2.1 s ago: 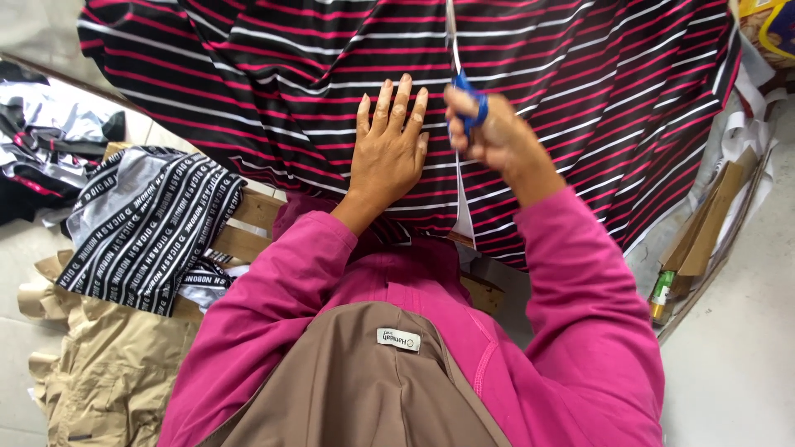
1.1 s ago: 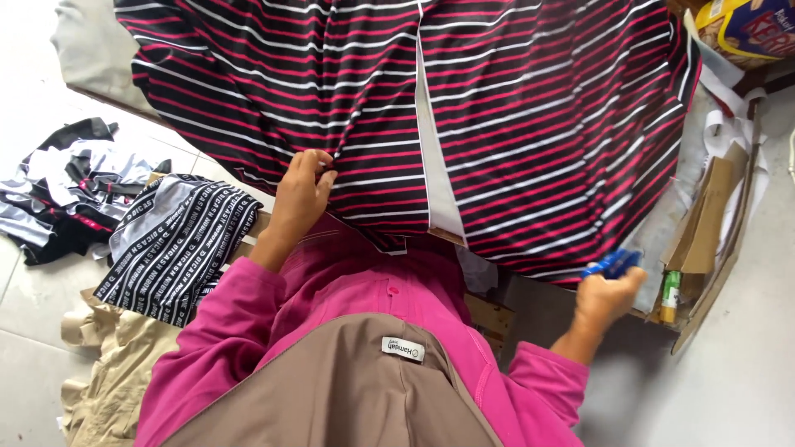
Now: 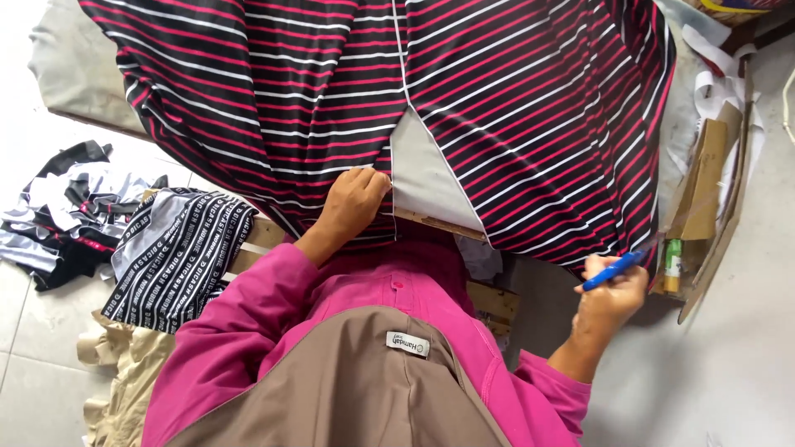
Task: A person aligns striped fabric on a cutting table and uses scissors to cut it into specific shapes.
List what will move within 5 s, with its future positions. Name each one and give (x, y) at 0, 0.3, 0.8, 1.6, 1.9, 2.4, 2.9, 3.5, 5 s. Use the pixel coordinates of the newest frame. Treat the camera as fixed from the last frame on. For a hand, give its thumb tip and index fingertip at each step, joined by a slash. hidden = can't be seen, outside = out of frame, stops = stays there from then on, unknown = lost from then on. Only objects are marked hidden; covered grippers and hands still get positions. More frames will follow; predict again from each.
blue-handled scissors: (640, 253) (569, 232) (528, 245) (501, 242) (503, 237) (517, 228) (530, 197) (529, 198) (416, 162)
black fabric piece with pink and white stripes: (273, 99) (282, 104) (274, 100) (241, 111) (237, 98) (210, 101) (246, 111) stops
black fabric piece with pink and white stripes: (547, 124) (544, 107) (544, 107) (544, 107) (544, 107) (544, 107) (541, 82) (552, 67) (525, 94)
left hand: (387, 183)/(379, 188) (416, 234)/(412, 226) (238, 44)/(230, 35) (362, 22)/(345, 12) (326, 4)/outside (279, 17)/(265, 5) (422, 1)/outside outside (347, 76)/(322, 39)
right hand: (591, 256)/(608, 262) (534, 248)/(545, 249) (504, 267)/(510, 268) (481, 271)/(489, 270) (483, 266)/(491, 267) (490, 251)/(505, 253) (508, 222)/(531, 221) (506, 224)/(527, 222) (419, 180)/(417, 203)

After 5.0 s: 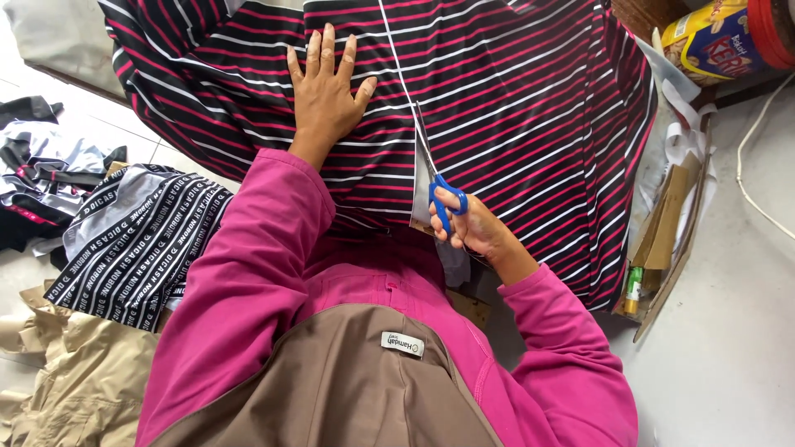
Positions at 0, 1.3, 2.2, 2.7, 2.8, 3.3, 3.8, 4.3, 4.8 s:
blue-handled scissors: (434, 173) (431, 146) (424, 117) (421, 104) (420, 100) (412, 80) (412, 59) (411, 45) (488, 111)
left hand: (374, 77)/(352, 36) (372, 78)/(352, 35) (371, 77)/(352, 36) (370, 77)/(352, 36) (371, 77)/(352, 36) (371, 77)/(353, 34) (373, 78)/(354, 34) (373, 80)/(355, 36) (378, 85)/(366, 48)
right hand: (436, 191)/(429, 213) (429, 167)/(429, 185) (423, 136)/(419, 161) (419, 124)/(415, 149) (416, 121)/(413, 146) (408, 102)/(407, 128) (406, 83)/(404, 110) (401, 64)/(402, 95) (456, 140)/(462, 153)

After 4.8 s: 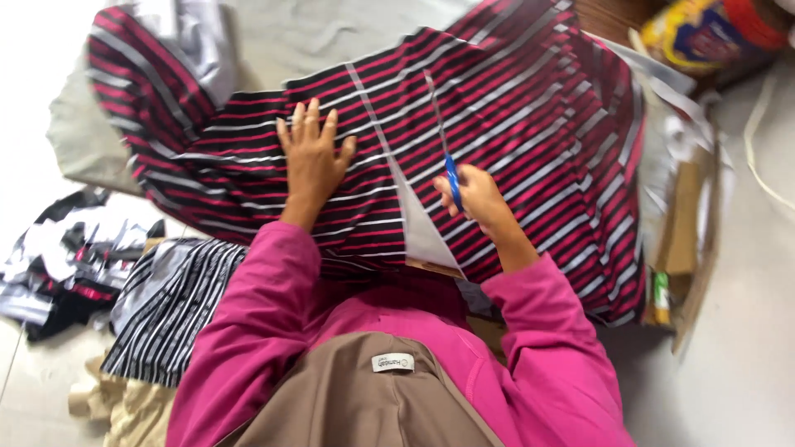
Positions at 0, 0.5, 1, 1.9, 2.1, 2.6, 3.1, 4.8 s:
blue-handled scissors: (447, 155) (645, 240) (503, 281) hidden hidden (690, 220) (703, 241) (703, 241)
black fabric piece with pink and white stripes: (242, 161) (242, 161) (242, 161) (262, 177) (266, 167) (276, 180) (284, 174) (466, 237)
black fabric piece with pink and white stripes: (534, 161) (571, 172) (531, 157) (750, 176) outside (694, 187) (692, 194) (692, 194)
left hand: (355, 140)/(338, 111) (488, 279)/(495, 281) (478, 195)/(467, 187) (404, 245)/(408, 238) (399, 258)/(403, 246) (371, 281)/(369, 278) (358, 255)/(328, 243) (329, 257)/(369, 245)
right hand: (433, 179)/(443, 189) (583, 246)/(611, 247) (482, 291)/(497, 265) outside outside (682, 234)/(688, 242) (500, 318)/(482, 307) (417, 371)/(386, 331)

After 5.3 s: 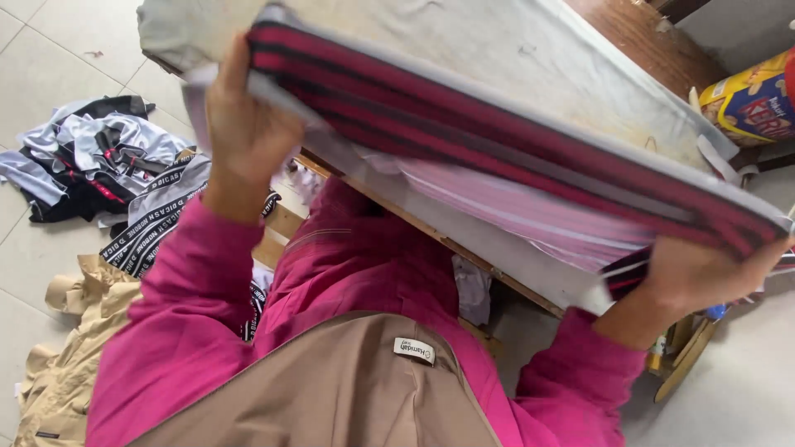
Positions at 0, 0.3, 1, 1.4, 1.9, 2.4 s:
black fabric piece with pink and white stripes: (497, 155) (542, 105) (509, 116) (417, 88) (404, 78) (426, 86)
right hand: (779, 227)/(770, 193) outside (414, 265)/(405, 243) (532, 209)/(562, 204) (488, 239)/(498, 237) (471, 253)/(508, 222)

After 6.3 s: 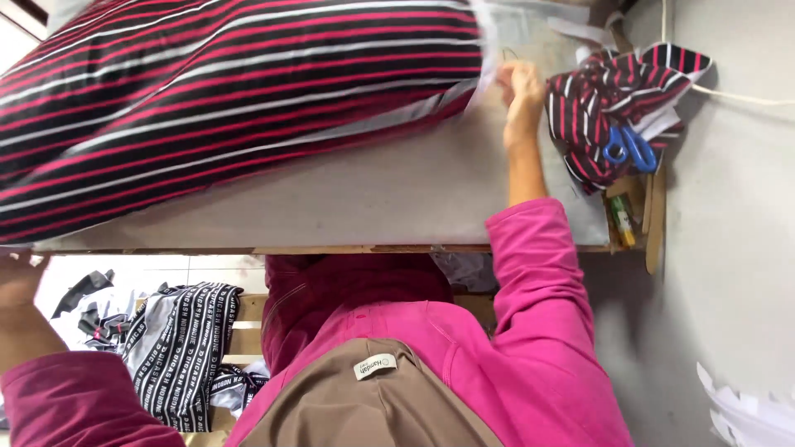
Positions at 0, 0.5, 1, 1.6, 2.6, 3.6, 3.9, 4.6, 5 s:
blue-handled scissors: (622, 138) (622, 138) (622, 138) (622, 138) (597, 217) (464, 269) (484, 265) (488, 251) (484, 243)
black fabric piece with pink and white stripes: (248, 106) (257, 93) (279, 106) (281, 135) (304, 174) stops
left hand: (7, 239)/(12, 226) (221, 196)/(212, 185) (199, 197)/(197, 190) (149, 232)/(159, 224) (440, 197)/(443, 171) (427, 189)/(428, 165) (427, 188)/(429, 165) (427, 187)/(429, 166) (435, 198)/(430, 166)
right hand: (518, 69)/(507, 68) (460, 142)/(477, 134) (471, 144)/(478, 138) (481, 196)/(468, 181) (589, 242)/(605, 231) (479, 297)/(454, 309) (494, 290)/(475, 300) (492, 275)/(493, 289) (489, 266)/(485, 282)

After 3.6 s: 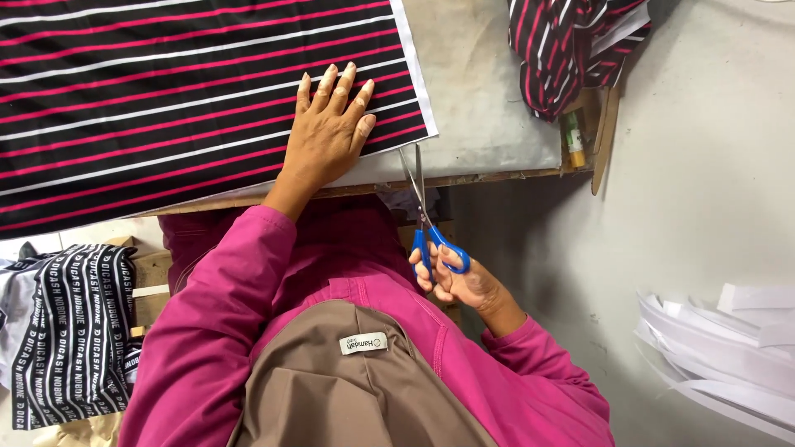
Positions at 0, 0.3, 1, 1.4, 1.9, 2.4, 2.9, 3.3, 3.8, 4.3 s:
blue-handled scissors: (424, 216) (445, 208) (450, 191) (445, 183) (446, 185) (440, 173) (436, 165) (431, 149) (425, 138) (422, 132)
left hand: (374, 118)/(372, 83) (374, 117)/(373, 83) (374, 115)/(373, 85) (385, 130)/(374, 84) stops
right hand: (443, 248)/(413, 260) (458, 237)/(435, 248) (455, 221)/(455, 235) (452, 211)/(447, 227) (446, 214)/(449, 228) (440, 201)/(444, 215) (434, 190)/(439, 205) (428, 175)/(434, 192) (425, 163)/(431, 181) (421, 155)/(429, 172)

